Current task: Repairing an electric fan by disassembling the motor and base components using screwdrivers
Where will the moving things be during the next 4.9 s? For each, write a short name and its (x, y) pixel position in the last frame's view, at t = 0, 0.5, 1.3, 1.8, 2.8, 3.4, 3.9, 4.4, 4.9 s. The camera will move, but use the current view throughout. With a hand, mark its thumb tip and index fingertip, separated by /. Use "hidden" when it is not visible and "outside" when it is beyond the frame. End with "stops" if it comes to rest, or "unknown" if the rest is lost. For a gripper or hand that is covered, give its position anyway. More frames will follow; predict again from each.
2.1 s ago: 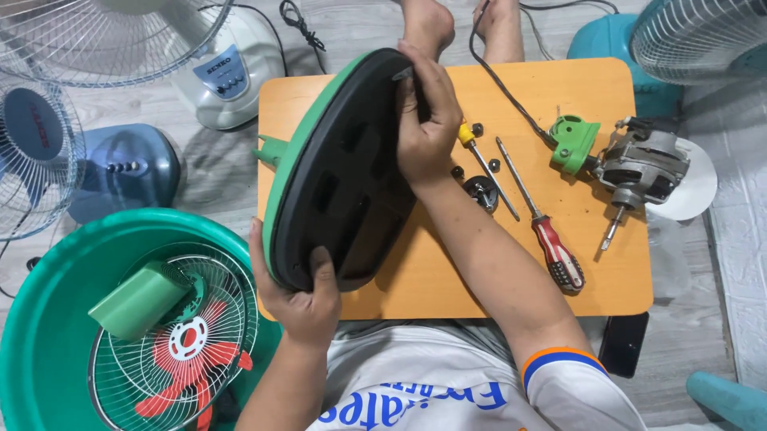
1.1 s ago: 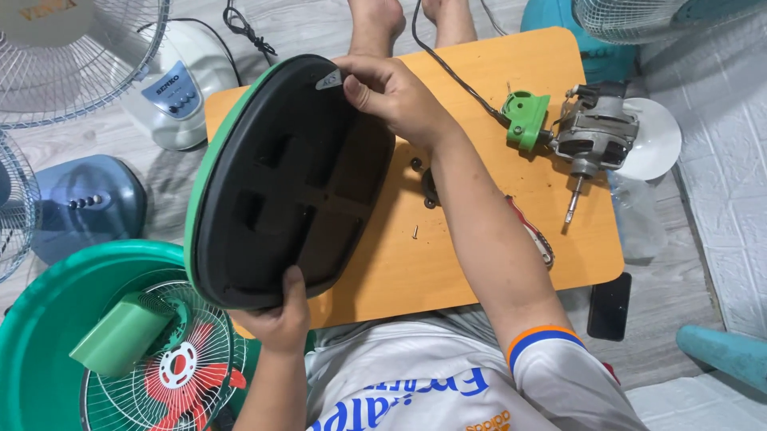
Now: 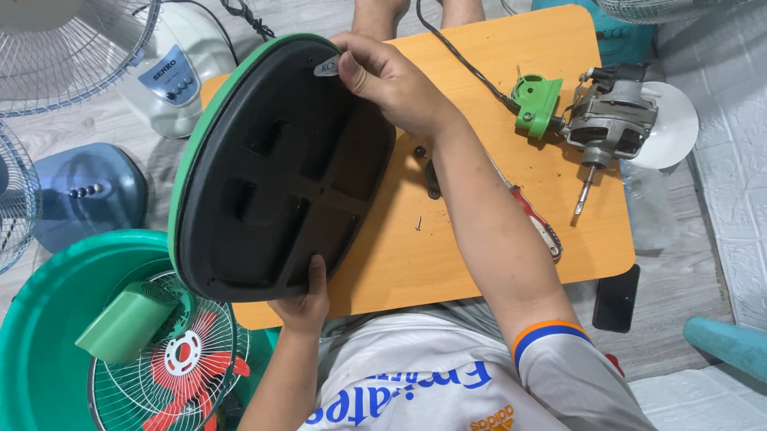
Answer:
green fan base with black underside: (280, 168) (285, 172) (292, 174) (295, 171) (310, 156) (315, 153) (316, 152) (321, 150) (324, 150)
left hand: (315, 259)/(294, 248) (308, 263)/(292, 256) (316, 270)/(295, 256) (320, 265)/(301, 248) (311, 277)/(289, 268) (304, 295)/(277, 288) (304, 294)/(276, 287) (307, 287)/(275, 280) (307, 281)/(273, 275)
right hand: (340, 61)/(312, 64) (353, 92)/(330, 61) (419, 167)/(419, 168) (378, 245)/(378, 238) (240, 295)/(241, 293) (240, 288)/(242, 283) (235, 291)/(234, 286) (228, 296)/(228, 286) (234, 297)/(233, 280)

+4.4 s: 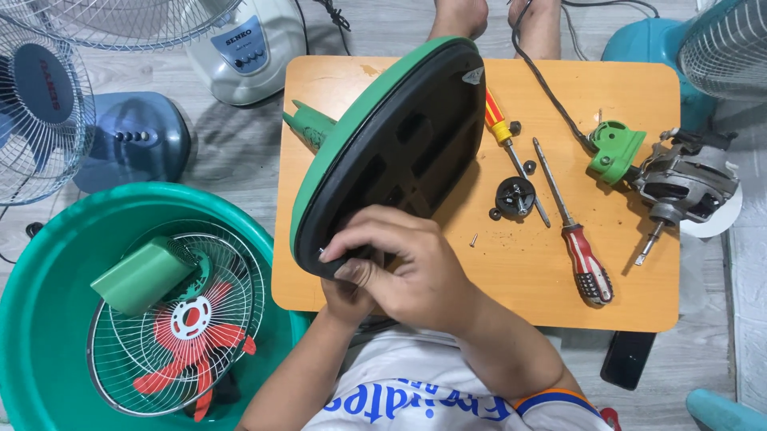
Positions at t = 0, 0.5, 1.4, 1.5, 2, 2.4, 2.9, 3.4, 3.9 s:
small black rubber foot: hidden hidden (321, 265) (323, 264) (381, 253) (422, 246) hidden hidden hidden
small silver screw: (322, 251) (325, 254) hidden hidden hidden (349, 255) (349, 255) hidden hidden
left hand: (334, 282)/(309, 268) (336, 276)/(309, 262) (361, 283)/(322, 261) (363, 280)/(304, 267) (341, 262)/(336, 237) (322, 282)/(325, 247) (332, 297)/(253, 246) (343, 299)/(298, 248) (337, 350)/(294, 355)
right hand: (332, 268)/(329, 259) (330, 271)/(335, 254) (328, 271)/(325, 260) (326, 269)/(327, 259) (342, 253)/(344, 244) (419, 261)/(428, 240) (433, 281)/(426, 295) (371, 257)/(354, 258) (372, 299)/(373, 295)

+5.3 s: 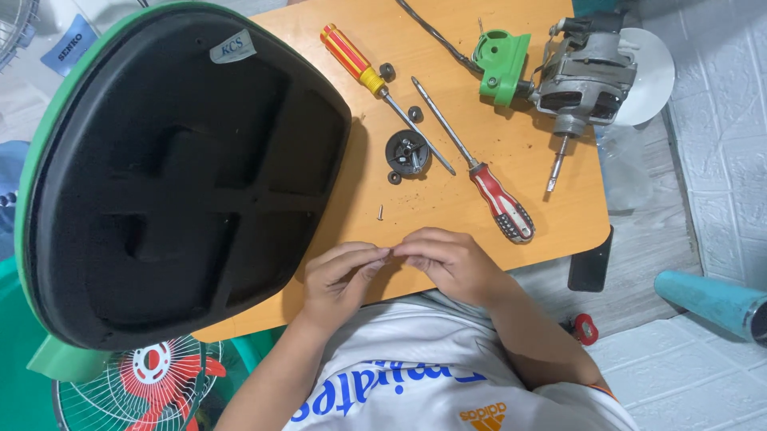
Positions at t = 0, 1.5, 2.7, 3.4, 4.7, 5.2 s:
small black rubber foot: hidden (389, 259) (384, 248) hidden (375, 243) (377, 244)
left hand: (382, 259)/(385, 256) (377, 257)/(373, 234) (379, 249)/(380, 227) (384, 255)/(383, 226) (380, 257)/(366, 235) (380, 253)/(371, 242)
right hand: (411, 253)/(396, 244) (385, 271)/(388, 258) (381, 255)/(377, 242) (384, 253)/(384, 253) (383, 258)/(389, 253) (378, 253)/(387, 250)

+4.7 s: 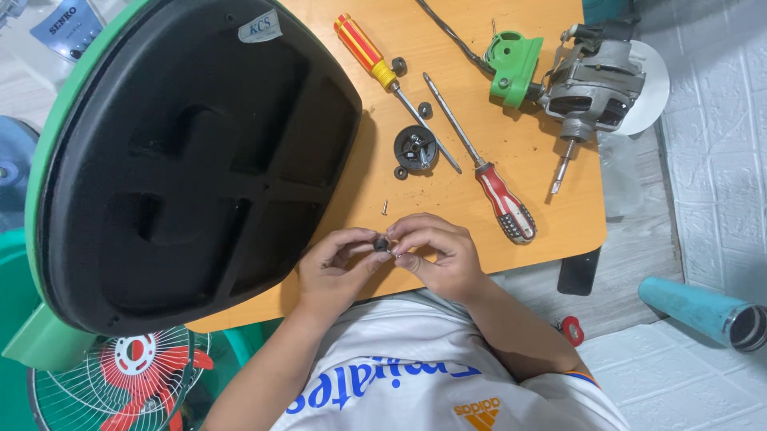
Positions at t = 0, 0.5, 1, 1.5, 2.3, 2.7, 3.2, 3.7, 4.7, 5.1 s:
red and white flag-pattern screwdriver: (489, 177) (489, 177) (489, 177) (489, 177) (489, 177) (488, 176) (567, 221) (588, 309) (558, 307) (566, 310)
small black rubber foot: (381, 243) (384, 244) (389, 237) (395, 238) (380, 251) (375, 251) (370, 254) (381, 263) (396, 269) (399, 271)
small silver screw: hidden (382, 244) (388, 245) (385, 247) (380, 251) (375, 251) (370, 254) (381, 263) hidden hidden
left hand: (385, 257)/(371, 235) (386, 253)/(377, 242) (387, 252)/(383, 240) (390, 260)/(389, 246) (385, 254)/(386, 245) (380, 256)/(382, 250) (383, 266)/(373, 255) (394, 272)/(381, 267) (398, 274)/(389, 273) (405, 280)/(397, 274)
right hand: (391, 258)/(396, 253) (385, 253)/(394, 250) (382, 254)/(393, 248) (386, 247)/(396, 229) (437, 243)/(442, 231) (493, 227)/(514, 196) (623, 253)/(641, 241) (688, 319)/(702, 325) (620, 332)/(650, 333) (641, 334)/(681, 331)

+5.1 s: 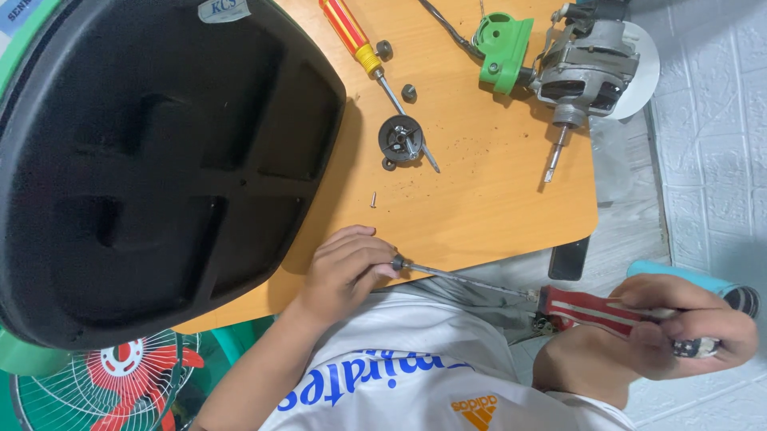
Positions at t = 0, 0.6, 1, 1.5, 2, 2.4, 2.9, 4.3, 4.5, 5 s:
green fan base with black underside: (162, 165) (162, 165) (162, 165) (162, 165) (162, 165) (162, 165) (162, 165) (162, 165) (184, 129) (189, 122)
red and white flag-pattern screwdriver: (566, 304) (573, 312) (568, 312) (560, 315) (559, 295) (558, 286) (563, 281) (501, 293) (488, 294) (470, 308)
small black rubber foot: (397, 262) (394, 271) (393, 273) (394, 269) (396, 260) (395, 262) (390, 265) (300, 278) (288, 263) (268, 258)
small silver screw: hidden hidden hidden hidden hidden hidden (380, 266) (281, 280) (269, 263) (249, 257)
left hand: (402, 272)/(394, 266) (400, 283)/(393, 270) (400, 284)/(395, 271) (400, 278)/(393, 268) (401, 268)/(393, 258) (399, 268)/(388, 259) (395, 275)/(387, 263) (213, 291)/outside (205, 265)/(109, 253) (196, 263)/(113, 240)
right hand: (640, 330)/(683, 328) (633, 344)/(687, 329) (659, 330)/(693, 330) (623, 354)/(655, 354) (608, 333)/(664, 317) (616, 321)/(657, 299) (625, 307)/(658, 288) (580, 321)/(616, 296) (568, 329)/(600, 308) (538, 351)/(561, 320)

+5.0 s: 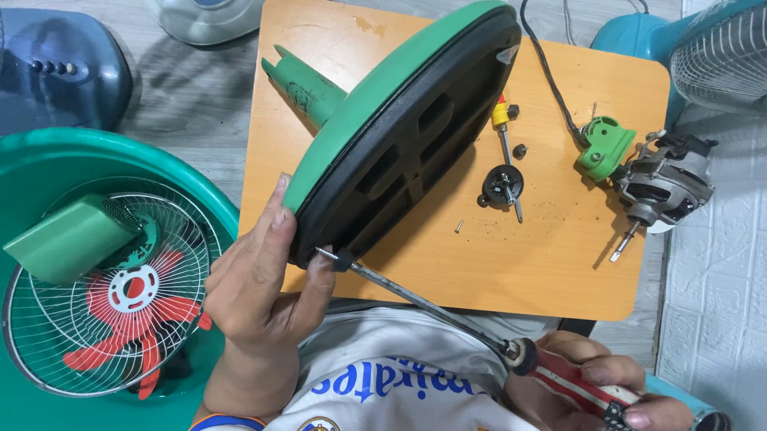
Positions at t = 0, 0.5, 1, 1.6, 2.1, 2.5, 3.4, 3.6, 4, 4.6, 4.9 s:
green fan base with black underside: (398, 136) (400, 138) (398, 139) (399, 146) (399, 145) (399, 146) (396, 172) (400, 164) (397, 169) (397, 159) (410, 177)
red and white flag-pattern screwdriver: (530, 359) (528, 363) (511, 389) (503, 387) (503, 384) (506, 377) (508, 358) (515, 355) (517, 366) (551, 338) (583, 342)
small black rubber foot: (343, 260) (343, 258) (342, 257) (336, 249) (338, 246) (342, 239) (342, 231) (343, 228) (337, 232) (359, 236) (378, 247)
small silver screw: (326, 253) (326, 252) (326, 250) (325, 243) (329, 241) (333, 233) (335, 223) (334, 224) (332, 227) (351, 232) (370, 243)
left hand: (323, 247)/(290, 207) (323, 254)/(293, 208) (350, 268)/(297, 214) (336, 265)/(296, 211) (344, 267)/(317, 230) (338, 262)/(305, 222) (328, 273)/(309, 225) (328, 270)/(312, 220) (326, 274)/(310, 224) (338, 272)/(319, 230) (368, 289)/(316, 199)
right hand: (586, 414)/(614, 391) (596, 429)/(622, 388) (567, 425)/(560, 411) (543, 408)/(550, 395) (559, 396)/(595, 406) (584, 376)/(594, 348) (637, 400)/(623, 370) (599, 408)/(617, 390) outside/(626, 421) (602, 407)/(647, 390) (652, 420)/(691, 417)

